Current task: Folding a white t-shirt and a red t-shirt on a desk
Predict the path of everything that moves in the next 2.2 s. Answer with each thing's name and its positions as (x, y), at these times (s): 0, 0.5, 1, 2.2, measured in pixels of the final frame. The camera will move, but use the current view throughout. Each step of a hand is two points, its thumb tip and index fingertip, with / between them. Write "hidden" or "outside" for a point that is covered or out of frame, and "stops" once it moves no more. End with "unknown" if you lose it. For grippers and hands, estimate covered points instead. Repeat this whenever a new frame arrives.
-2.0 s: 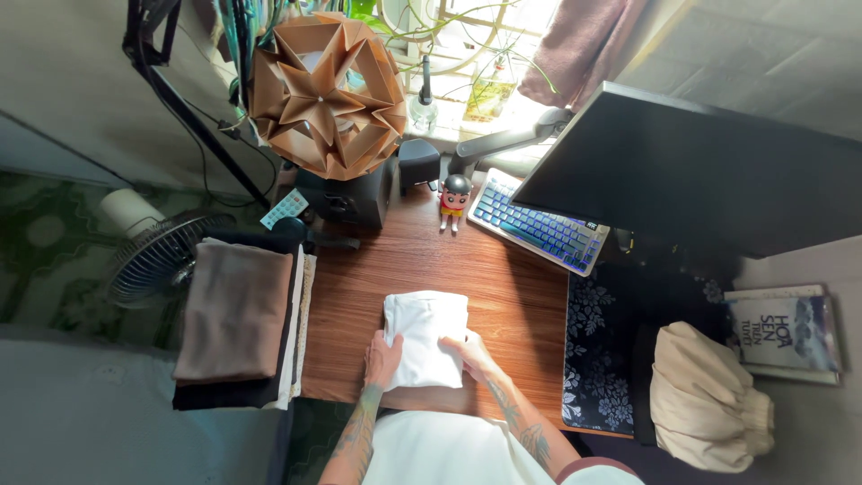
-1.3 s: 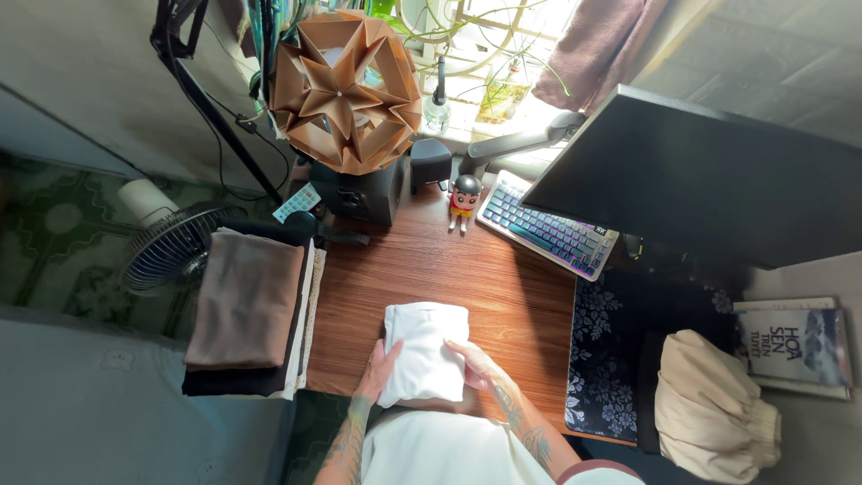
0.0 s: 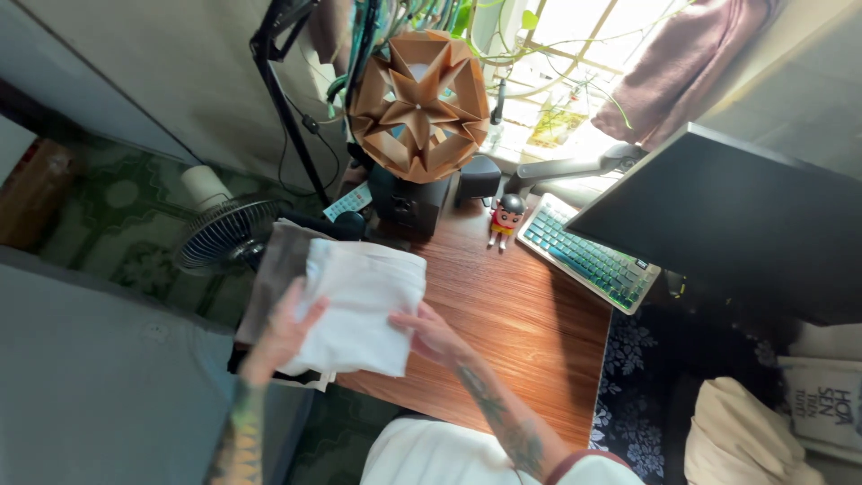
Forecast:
folded white t-shirt: (360, 307) (273, 293) (281, 294) (277, 283)
left hand: (339, 295)/(315, 278) (256, 291)/(251, 268) (251, 274)/(252, 277) (348, 292)/(318, 254)
right hand: (389, 318)/(386, 299) (311, 300)/(309, 284) (318, 299)/(318, 300) (456, 356)/(458, 359)

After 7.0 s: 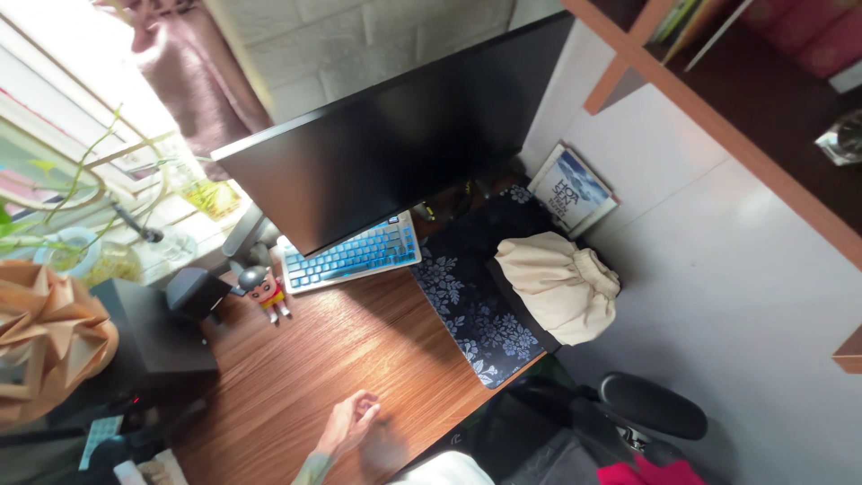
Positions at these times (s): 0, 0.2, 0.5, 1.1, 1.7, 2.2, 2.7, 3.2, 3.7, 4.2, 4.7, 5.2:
red t-shirt with cream panel: hidden (643, 449) (455, 402) (348, 404) (323, 425) (285, 441) (256, 481) (251, 482) (270, 472) (276, 404) outside outside
left hand: (379, 408)/(380, 403) (397, 406)/(397, 397) (393, 408)/(382, 378) (283, 436)/(282, 429) (278, 408)/(272, 389) (262, 414)/(252, 417) (237, 449)/(212, 460) (235, 437)/(232, 442) (262, 434)/(254, 433) outside/(202, 475) outside outside

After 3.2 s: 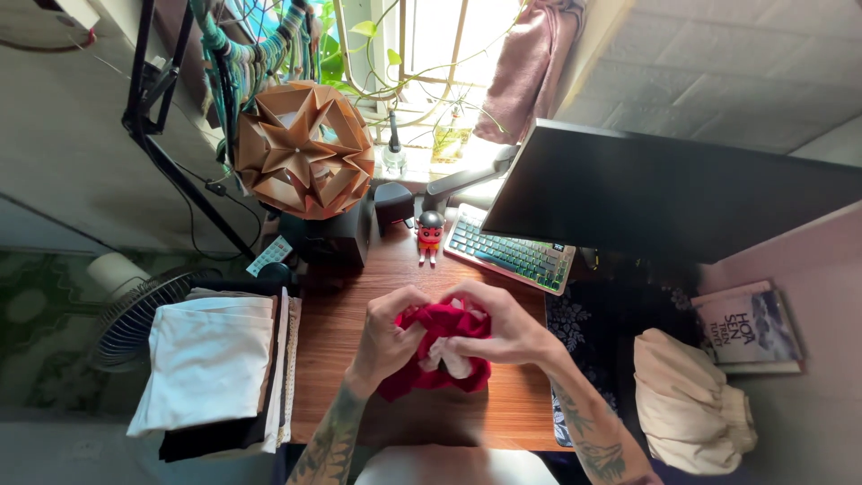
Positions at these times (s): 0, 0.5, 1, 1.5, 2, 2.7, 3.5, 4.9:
red t-shirt with cream panel: (436, 349) (445, 352) (476, 309) (492, 398) (500, 441) (442, 370) stops
left hand: (436, 310)/(435, 312) (435, 324)/(432, 319) (361, 327)/(370, 322) (327, 461)/(323, 421) (345, 437)/(318, 418) (369, 295)/(368, 286) (359, 370)/(347, 372) (346, 351)/(346, 352)
right hand: (452, 341)/(445, 307) (478, 311)/(470, 306) (615, 249)/(610, 242) (708, 410)/(703, 380) (672, 433)/(677, 428) (515, 303)/(520, 297) (539, 352)/(558, 354) (523, 356)/(525, 354)

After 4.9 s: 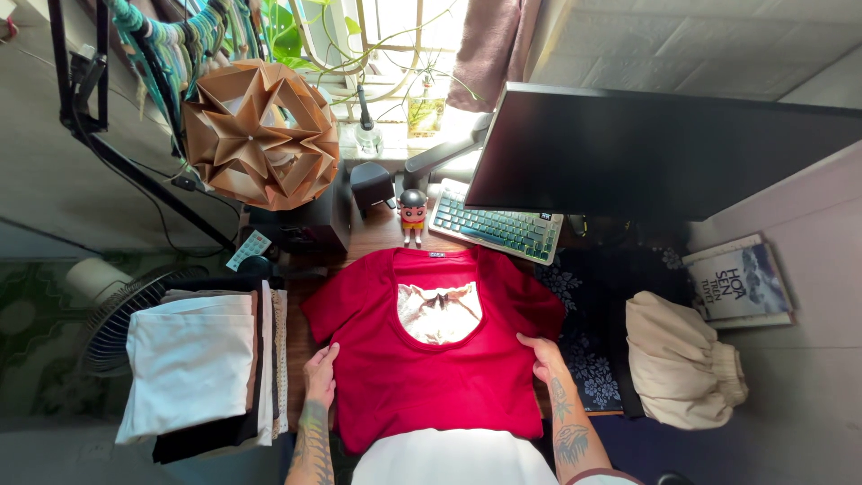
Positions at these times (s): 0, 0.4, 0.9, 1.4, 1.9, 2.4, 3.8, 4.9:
red t-shirt with cream panel: (435, 346) (434, 351) (435, 353) (435, 353) (435, 344) (438, 311) (451, 253) (444, 362)
left hand: (338, 343)/(338, 343) (337, 337)/(340, 347) (333, 344)/(331, 362) (332, 354)/(341, 363) (326, 331)/(332, 340) (306, 292)/(311, 305) (310, 245)/(307, 250) (333, 415)/(324, 410)
right hand: (516, 333)/(518, 331) (536, 321)/(537, 329) (538, 321)/(538, 346) (533, 336)/(530, 337) (550, 310)/(546, 317) (574, 265)/(571, 277) (595, 219)/(600, 231) (549, 389)/(566, 381)

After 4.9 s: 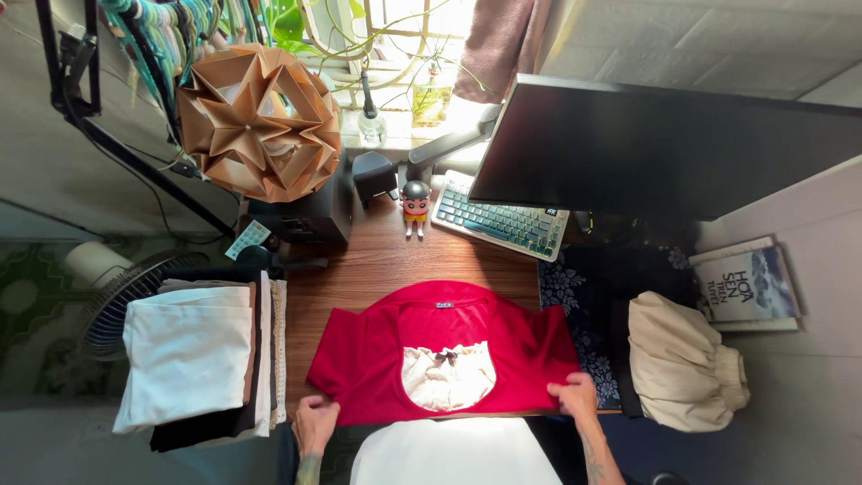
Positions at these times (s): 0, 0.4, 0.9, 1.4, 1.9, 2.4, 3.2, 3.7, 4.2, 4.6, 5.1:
red t-shirt with cream panel: (444, 356) (443, 353) (443, 355) (442, 356) (440, 346) (440, 309) (442, 311) (440, 311) (439, 318) stops
left hand: (333, 405)/(324, 400) (328, 365)/(314, 368) (322, 418)/(318, 423) (342, 353)/(327, 341) (341, 329)/(335, 324) (348, 325)/(342, 320) (349, 346)/(337, 346) (340, 348)/(340, 355) (343, 360)/(333, 372) (334, 369)/(334, 376) (399, 362)/(403, 348)
right hand: (550, 387)/(567, 378) (554, 349)/(576, 340) (571, 396)/(568, 407) (538, 328)/(545, 316) (521, 309)/(525, 306) (515, 305)/(522, 311) (533, 354)/(543, 368) (541, 341)/(540, 356) (541, 349)/(544, 359) (543, 349)/(547, 366) (575, 334)/(584, 344)

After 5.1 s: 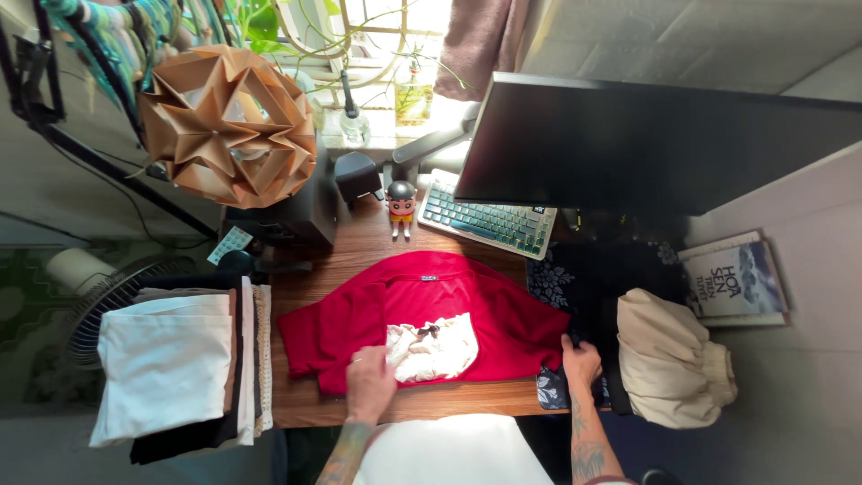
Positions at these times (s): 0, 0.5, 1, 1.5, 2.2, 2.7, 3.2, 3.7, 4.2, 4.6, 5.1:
left hand: (386, 366)/(389, 352) (430, 398)/(441, 379) (460, 390)/(472, 371) (467, 390)/(482, 370) (473, 321)/(470, 322) (476, 326)/(478, 323) (473, 319)/(470, 312) (469, 332)/(469, 316) (446, 376)/(450, 371) (375, 367)/(376, 360) (307, 351)/(275, 354)
right hand: (563, 333)/(573, 343) (561, 321)/(572, 325) (545, 328)/(558, 342) (554, 324)/(562, 330) (479, 352)/(487, 348) (510, 339)/(517, 337) (503, 324)/(512, 324) (506, 322)/(512, 322) stops

